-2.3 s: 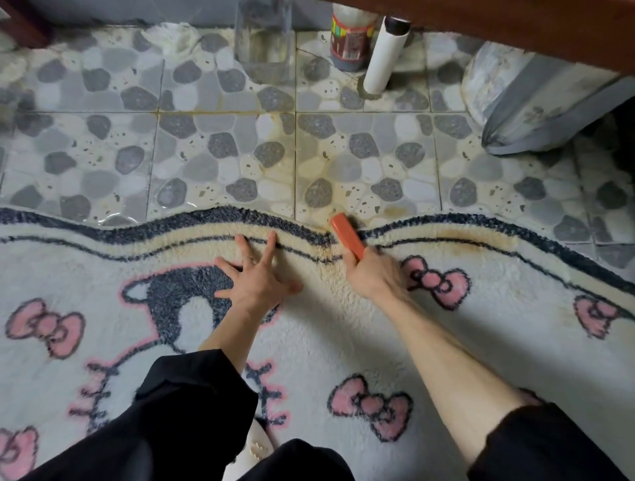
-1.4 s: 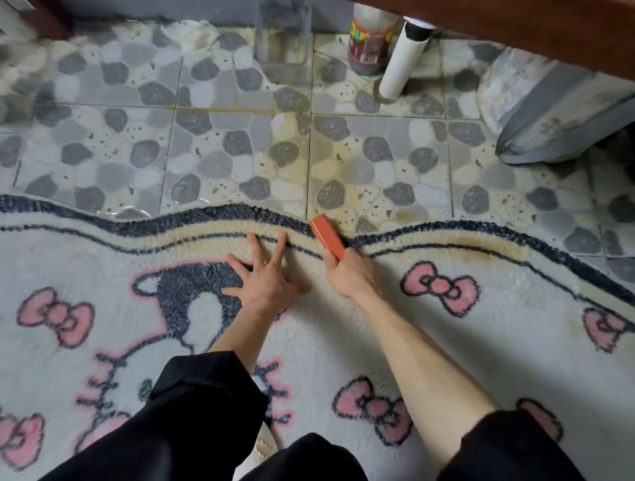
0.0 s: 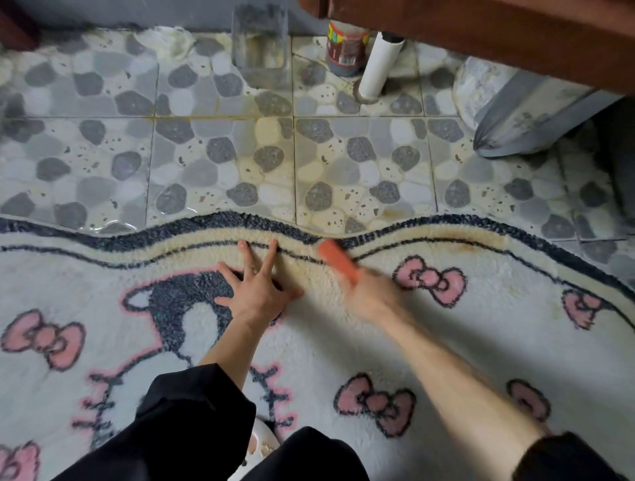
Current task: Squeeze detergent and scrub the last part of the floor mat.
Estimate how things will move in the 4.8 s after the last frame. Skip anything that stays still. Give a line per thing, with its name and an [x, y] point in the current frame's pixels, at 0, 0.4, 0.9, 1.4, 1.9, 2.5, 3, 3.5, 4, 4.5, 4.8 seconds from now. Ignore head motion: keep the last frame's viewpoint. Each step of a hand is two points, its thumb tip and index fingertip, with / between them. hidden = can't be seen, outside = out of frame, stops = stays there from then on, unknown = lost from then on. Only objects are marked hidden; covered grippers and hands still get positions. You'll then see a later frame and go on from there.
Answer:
orange scrub brush: [356, 278] [367, 276] [455, 289] [520, 294] [465, 293] [498, 273] [524, 281] [478, 259] [480, 311] [537, 291] [473, 271]
left hand: [301, 289]/[276, 238] [303, 288]/[277, 237] [396, 281]/[396, 249] [425, 321]/[400, 251] [433, 321]/[403, 250] [427, 321]/[399, 249] [463, 293]/[410, 238] [462, 285]/[410, 232] [446, 289]/[408, 233] [426, 295]/[403, 234] [375, 295]/[378, 244]
right hand: [350, 270]/[367, 287] [352, 273]/[368, 283] [448, 287]/[451, 293] [525, 294]/[510, 320] [470, 299]/[459, 322] [504, 272]/[505, 254] [514, 276]/[522, 275] [468, 247]/[470, 266] [475, 303]/[478, 323] [532, 277]/[520, 310] [472, 263]/[472, 285]

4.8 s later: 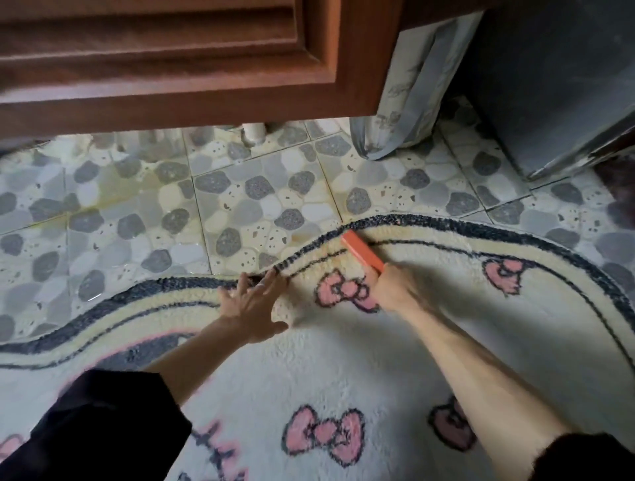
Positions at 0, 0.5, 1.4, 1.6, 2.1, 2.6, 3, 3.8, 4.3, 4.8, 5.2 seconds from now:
orange scrub brush: [382, 270] [411, 258] [394, 271] [356, 296] [381, 247] [367, 283] [377, 284] [369, 289] [291, 318] [278, 343] [267, 325]
left hand: [293, 322]/[287, 271] [257, 350]/[232, 288] [254, 353]/[231, 287] [255, 353]/[231, 288] [254, 355]/[229, 287] [252, 357]/[231, 287] [252, 357]/[231, 287] [253, 358]/[232, 287] [224, 358]/[184, 312] [208, 370]/[170, 318] [214, 370]/[172, 316]
right hand: [376, 264]/[387, 283] [396, 250]/[412, 274] [375, 256]/[386, 288] [341, 291]/[358, 303] [366, 240]/[382, 254] [351, 271]/[358, 299] [364, 269]/[368, 297] [352, 271]/[356, 299] [278, 302]/[283, 331] [257, 349]/[286, 341] [244, 329]/[277, 332]

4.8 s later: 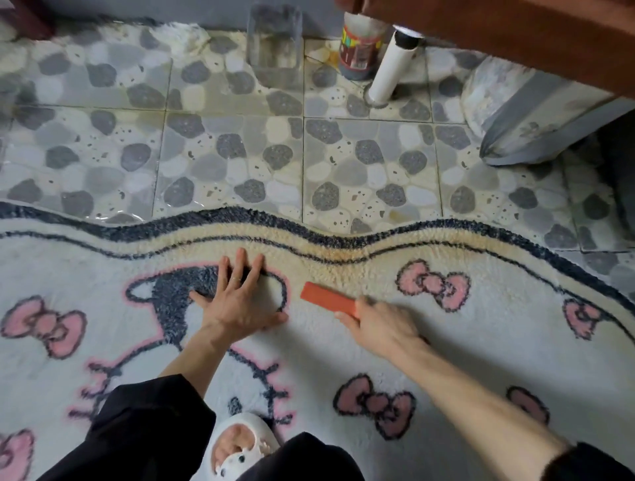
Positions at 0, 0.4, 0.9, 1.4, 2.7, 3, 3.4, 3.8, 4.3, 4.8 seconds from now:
orange scrub brush: [361, 310] [359, 291] [336, 288] [396, 313] [485, 290] [433, 270] [425, 274] [435, 280] [380, 273] [387, 259]
left hand: [289, 314]/[260, 252] [293, 316]/[261, 250] [294, 313]/[248, 248] [294, 318]/[253, 245] [371, 297]/[358, 243] [381, 317]/[363, 242] [336, 305]/[350, 245] [302, 303]/[289, 241] [296, 322]/[264, 255] [292, 320]/[263, 256]
right hand: [342, 310]/[365, 311] [339, 287]/[362, 300] [315, 287]/[338, 292] [376, 306]/[397, 312] [478, 270]/[461, 295] [429, 248]/[419, 273] [423, 258]/[413, 281] [426, 264]/[415, 292] [355, 269]/[380, 275] [362, 261]/[385, 266]

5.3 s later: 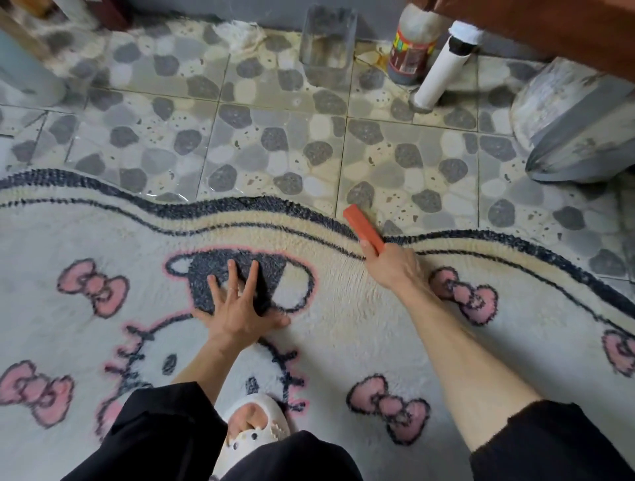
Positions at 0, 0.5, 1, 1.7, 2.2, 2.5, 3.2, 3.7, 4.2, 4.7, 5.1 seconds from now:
orange scrub brush: [383, 251] [375, 237] [341, 207] [408, 254] [565, 316] [510, 280] [441, 282] [444, 280] [458, 300] [353, 284] [231, 242]
left hand: [290, 319]/[254, 260] [287, 317]/[254, 257] [244, 290]/[209, 240] [243, 286]/[196, 240] [438, 299]/[450, 259] [388, 300]/[396, 246] [395, 310]/[396, 245] [351, 301]/[346, 232] [306, 295]/[289, 228] [206, 302]/[173, 255] [189, 306]/[135, 267]
right hand: [362, 241]/[379, 258] [353, 231]/[375, 247] [319, 195]/[342, 218] [394, 243]/[405, 260] [566, 303]/[541, 321] [507, 278]/[511, 285] [441, 267]/[443, 280] [440, 264]/[439, 283] [449, 281]/[446, 304] [350, 269]/[353, 287] [212, 239]/[232, 245]

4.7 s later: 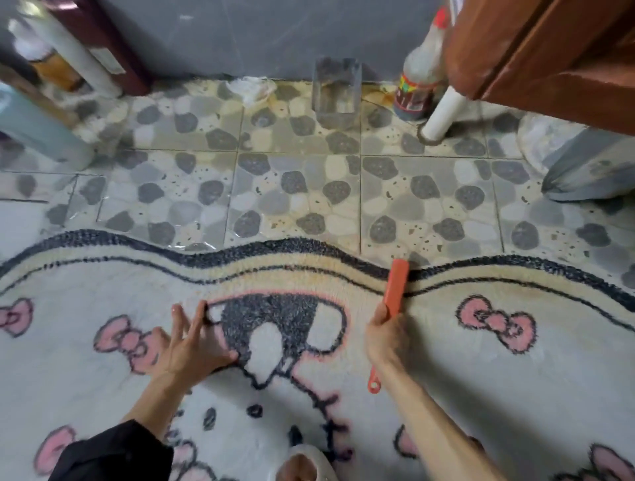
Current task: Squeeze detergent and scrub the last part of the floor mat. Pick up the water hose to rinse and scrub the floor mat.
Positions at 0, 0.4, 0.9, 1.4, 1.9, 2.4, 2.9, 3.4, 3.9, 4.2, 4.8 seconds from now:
orange scrub brush: [388, 322] [264, 290] [253, 301] [238, 317] [226, 317] [237, 242] [152, 403] hidden hidden hidden outside
left hand: [241, 352]/[205, 305] [227, 359]/[170, 322] [221, 358]/[155, 335] [216, 358]/[157, 334] [216, 360]/[152, 335] [182, 372]/[159, 338] outside unknown
right hand: [383, 308]/[387, 324] [246, 290]/[264, 292] [235, 307]/[259, 303] [216, 322]/[242, 305] [206, 328]/[231, 309] [218, 245]/[244, 251] [150, 432]/[164, 426] unknown

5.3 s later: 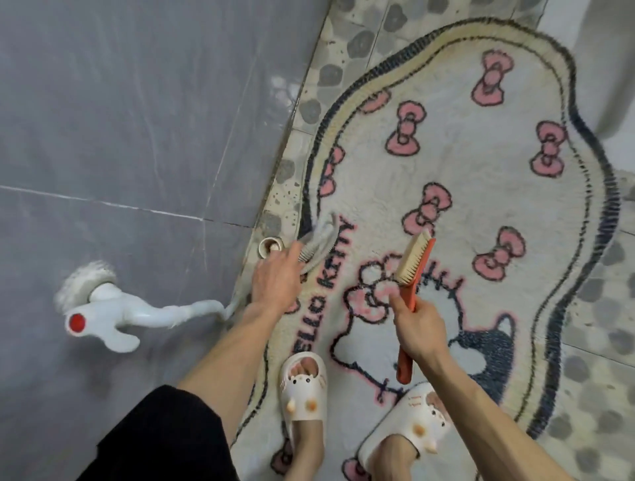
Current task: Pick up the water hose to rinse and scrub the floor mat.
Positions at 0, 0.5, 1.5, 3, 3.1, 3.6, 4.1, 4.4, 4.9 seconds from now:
orange scrub brush: [410, 303] [466, 340] outside [453, 461] [454, 462] [436, 469] [421, 442] [414, 431] [412, 427]
gray flexible water hose: [310, 252] [381, 323] [330, 365] [330, 347] [329, 346] [337, 355] [332, 339] [326, 335] [321, 332]
white faucet handle with red dot: [97, 329] [97, 329] [71, 332] [72, 337] [70, 336] [71, 331] [75, 322] [69, 323] [69, 324]
left hand: [298, 263]/[301, 246] [354, 356]/[386, 363] [65, 366]/[125, 315] [77, 339]/[127, 311] [79, 336]/[126, 311] [76, 332]/[118, 309] [83, 321]/[121, 281] [79, 325]/[120, 288] [75, 321]/[121, 293]
right hand: [393, 290]/[402, 319] [433, 299]/[411, 311] [432, 420]/[405, 448] [403, 414]/[377, 451] [403, 416]/[380, 457] [397, 428]/[376, 447] [381, 411]/[371, 438] [372, 403]/[365, 429] [366, 388]/[364, 438]

